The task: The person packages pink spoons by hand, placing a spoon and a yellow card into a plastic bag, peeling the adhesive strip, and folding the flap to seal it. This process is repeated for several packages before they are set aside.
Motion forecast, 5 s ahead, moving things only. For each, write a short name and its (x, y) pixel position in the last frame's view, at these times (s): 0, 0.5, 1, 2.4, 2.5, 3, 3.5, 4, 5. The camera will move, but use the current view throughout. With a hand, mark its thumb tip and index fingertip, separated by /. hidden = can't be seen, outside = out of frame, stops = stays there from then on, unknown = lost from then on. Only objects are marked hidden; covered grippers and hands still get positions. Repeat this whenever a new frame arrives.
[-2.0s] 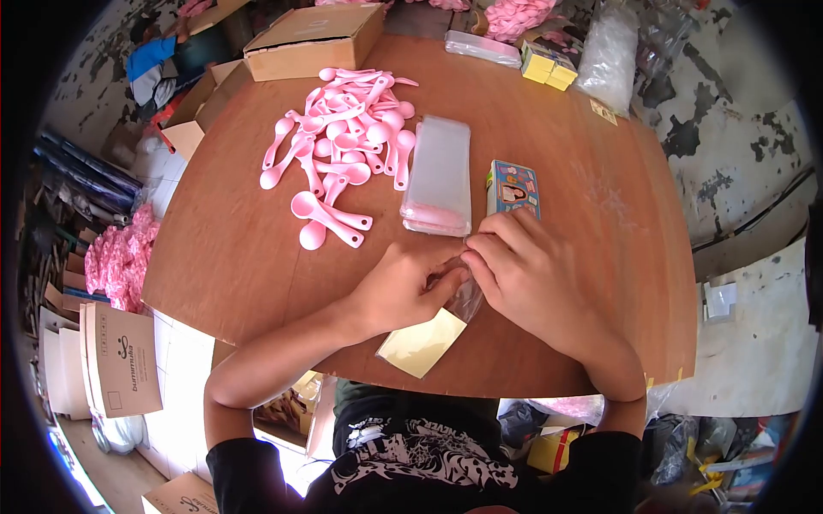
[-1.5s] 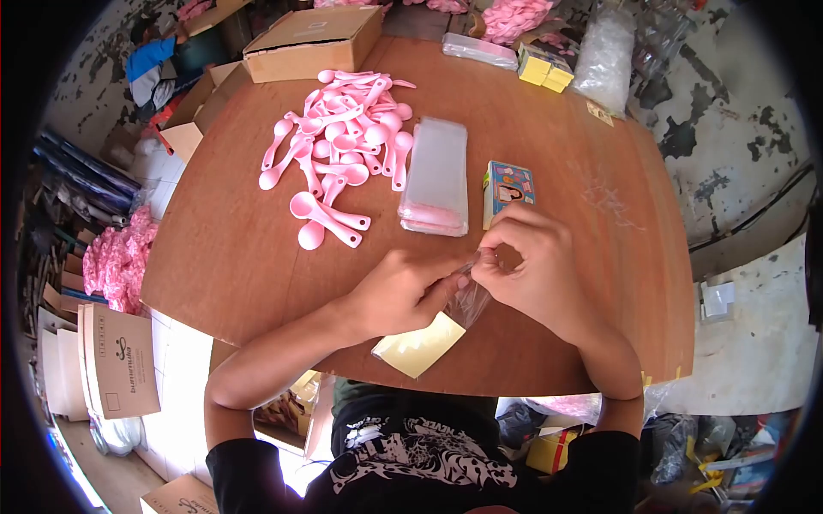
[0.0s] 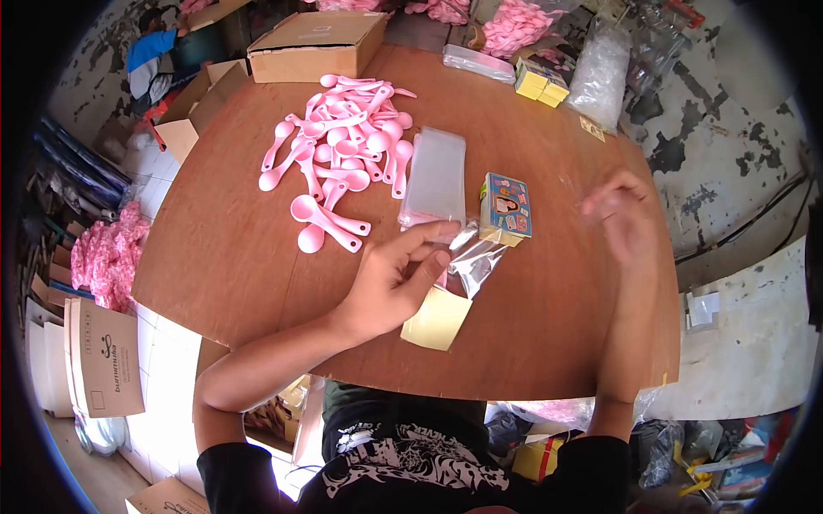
clear packet with yellow card and pink spoon: (450, 293) (443, 277) (449, 275) (452, 283) (452, 279) (330, 420) hidden hidden hidden
clear plastic bag: hidden hidden hidden hidden hidden (448, 183) (440, 185) (449, 200) (426, 279)
yellow-backed picture card: (509, 204) (509, 204) (509, 204) (509, 204) (509, 204) (509, 204) (509, 204) (512, 196) (487, 206)
left hand: (444, 263)/(455, 234) (442, 237)/(443, 211) (443, 242)/(451, 220) (431, 240)/(442, 242) (442, 253)/(446, 240) (324, 417)/(340, 412) (408, 432)/(426, 411) (438, 216)/(439, 202) (448, 235)/(450, 238)
right hand: (604, 193)/(604, 186) (499, 242)/(494, 222) (471, 247)/(467, 243) (490, 250)/(478, 248) (483, 255)/(476, 246) (464, 249)/(459, 209) (453, 239)/(453, 204) (504, 227)/(494, 193) (542, 194)/(538, 197)

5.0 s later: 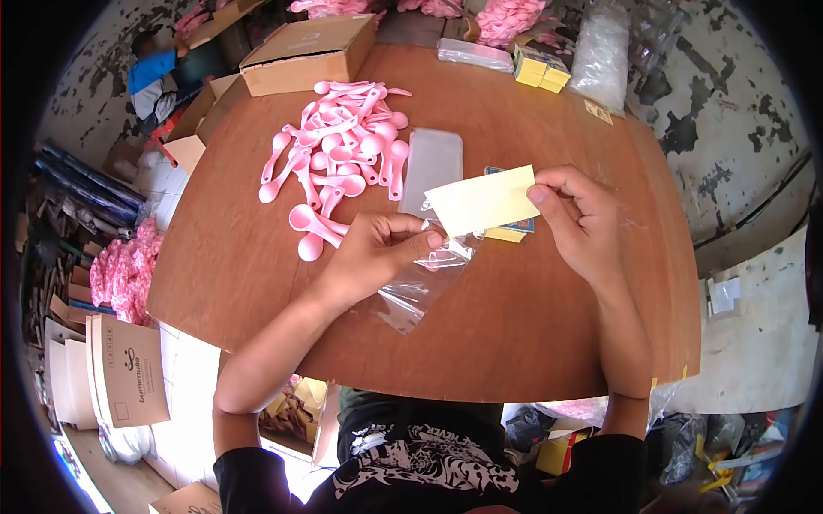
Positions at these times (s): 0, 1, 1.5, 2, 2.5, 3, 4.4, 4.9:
clear plastic bag: (419, 283) (453, 264) (462, 270) (448, 338) (445, 343) (427, 263) (507, 188) (449, 314)
yellow-backed picture card: (482, 202) (456, 256) (440, 294) (414, 351) (413, 356) (414, 296) (497, 193) (435, 336)
pink plastic spoon: (316, 227) (316, 227) (316, 227) (316, 227) (304, 227) (517, 155) (504, 208) (464, 315)
left hand: (438, 237)/(443, 239) (481, 233)/(484, 224) (497, 234)/(501, 208) (434, 366)/(461, 328) (428, 372)/(454, 342) (442, 291)/(439, 247) (419, 230)/(426, 196) (453, 272)/(469, 244)
right hand: (533, 186)/(530, 189) (502, 241)/(486, 227) (486, 266)/(469, 261) (366, 234)/(362, 221) (336, 211)/(344, 205) (565, 141)/(556, 126) (547, 171)/(536, 162) (477, 246)/(477, 234)

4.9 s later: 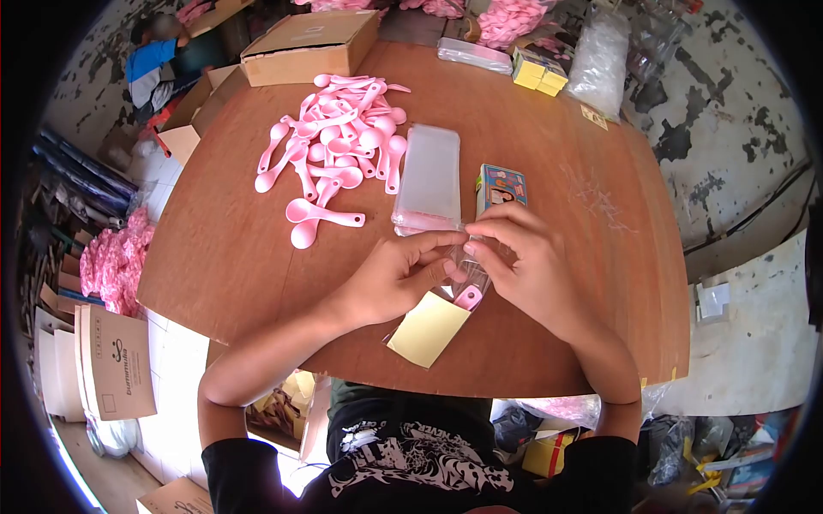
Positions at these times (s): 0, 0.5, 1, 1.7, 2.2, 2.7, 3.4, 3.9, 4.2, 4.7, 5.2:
clear plastic bag: (445, 306) (441, 321) (452, 268) (444, 270) (445, 279) (444, 284) (378, 422) (267, 393) (258, 391) hidden hidden
yellow-backed picture card: (428, 329) (424, 341) (439, 300) (438, 297) (443, 291) (442, 295) (369, 429) (269, 396) (259, 393) hidden hidden
pink plastic spoon: (467, 299) (468, 312) (467, 268) (464, 257) (467, 253) (467, 257) (401, 419) hidden hidden hidden hidden
left hand: (449, 264)/(465, 237) (445, 285)/(474, 249) (434, 237)/(448, 211) (433, 233)/(442, 211) (432, 236)/(442, 230) (421, 248)/(437, 237) (376, 439)/(397, 411) (271, 396)/(255, 376) (260, 391)/(243, 376) (261, 293)/(253, 283) (404, 186)/(409, 173)
right hand: (475, 239)/(474, 227) (484, 248)/(489, 242) (598, 176)/(590, 171) (471, 247)/(466, 250) (485, 249)/(471, 247) (482, 264)/(472, 255) (481, 178)/(474, 162) (472, 110)/(471, 99) (543, 157)/(540, 152) (530, 162)/(526, 149) (441, 197)/(441, 193)

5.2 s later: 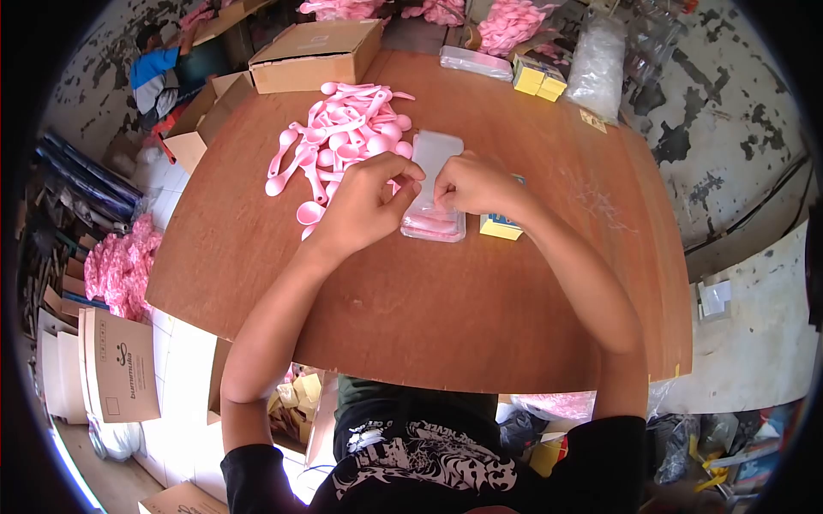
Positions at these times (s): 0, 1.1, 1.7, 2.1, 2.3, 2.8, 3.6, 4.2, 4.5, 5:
clear plastic bag: (433, 186) (434, 187) (435, 187) (434, 186) (433, 186) (434, 189) (401, 240) (413, 273) stops
yellow-backed picture card: (507, 216) (507, 216) (507, 216) (507, 216) (507, 216) (505, 205) (503, 194) (473, 194) (445, 230) (427, 255)
left hand: (412, 188)/(416, 175) (395, 196)/(409, 182) (405, 205)/(418, 192) (409, 201)/(417, 182) (409, 191)/(415, 171) (419, 213)/(415, 196) (414, 188)/(414, 168) (445, 232)/(453, 203) (452, 248)/(457, 224) (453, 224)/(462, 214)
right hand: (446, 199)/(446, 195) (450, 198)/(443, 200) (438, 203)/(443, 197) (434, 207)/(441, 204) (419, 207)/(433, 203) (454, 167)/(452, 161) (509, 224)/(505, 210) (519, 169)/(514, 169) (471, 204)/(472, 201) (461, 227)/(454, 221)

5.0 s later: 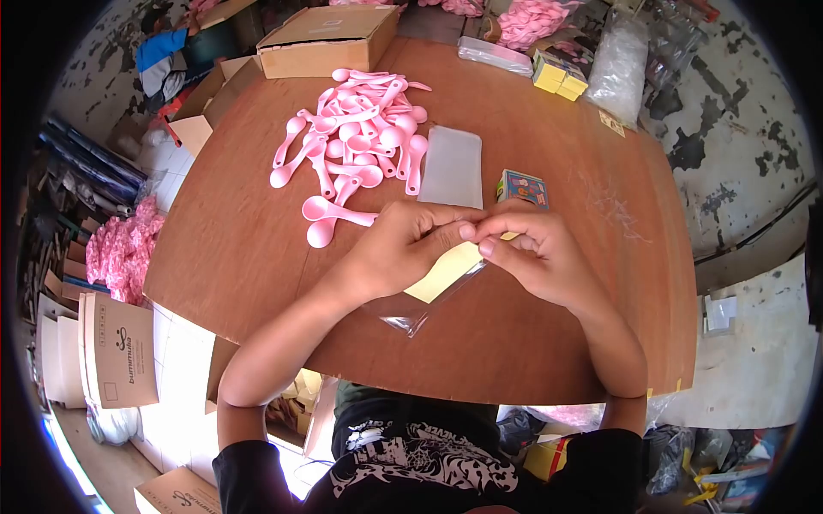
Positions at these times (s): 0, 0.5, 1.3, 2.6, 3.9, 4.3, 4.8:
clear plastic bag: (431, 285) (439, 286) (437, 277) (450, 262) (456, 292) (454, 298) (460, 292)
yellow-backed picture card: (446, 270) (424, 309) (414, 308) (430, 288) (436, 317) stops
pink plastic spoon: (339, 212) (339, 212) (436, 131) (485, 233) (498, 272) (496, 276) (500, 280)
left hand: (474, 234)/(483, 223) (464, 288)/(469, 263) (458, 304)/(474, 268) (456, 206)/(462, 197) (457, 246)/(479, 211) (462, 252)/(487, 220) (462, 247)/(489, 218)
right hand: (483, 239)/(475, 231) (489, 195)/(480, 193) (462, 143)/(455, 133) (484, 198)/(477, 189) (505, 243)/(517, 228) (505, 232)/(515, 232) (518, 239)/(527, 236)

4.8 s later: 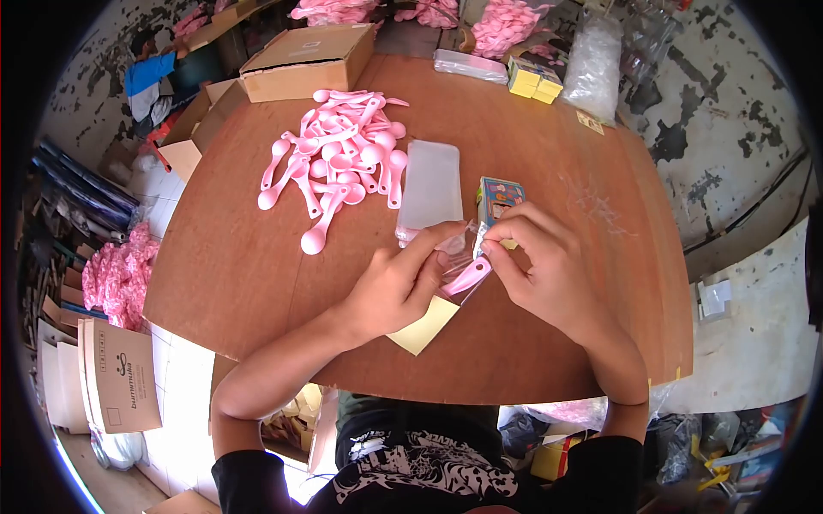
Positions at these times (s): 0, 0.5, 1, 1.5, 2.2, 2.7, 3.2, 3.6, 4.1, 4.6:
clear plastic bag: (440, 296) (446, 308) (449, 278) (454, 282) (477, 277) (468, 275) (461, 288) (456, 291) (454, 294) (447, 350)
yellow-backed picture card: (423, 325) (426, 333) (436, 308) (443, 308) (460, 310) (462, 304) (458, 301) (451, 304) (451, 304) (438, 362)
pink plastic spoon: (465, 278) (474, 293) (469, 264) (471, 268) (487, 283) (484, 265) (480, 263) (475, 266) (478, 265) (480, 331)
left hand: (439, 253)/(462, 223) (445, 266)/(471, 237) (435, 239)/(446, 207) (441, 251)/(445, 204) (471, 308)/(480, 257) (460, 257)/(466, 246) (444, 248)/(456, 238) (431, 249)/(451, 247) (446, 251)/(450, 242) (442, 357)/(448, 330)
right hand: (491, 241)/(499, 237) (496, 244)/(500, 245) (597, 189)/(591, 181) (474, 232)/(475, 232) (500, 212)/(493, 218) (496, 250)/(486, 244) (495, 259)/(485, 254) (497, 263)/(484, 260) (478, 278)/(483, 267) (508, 256)/(509, 245)

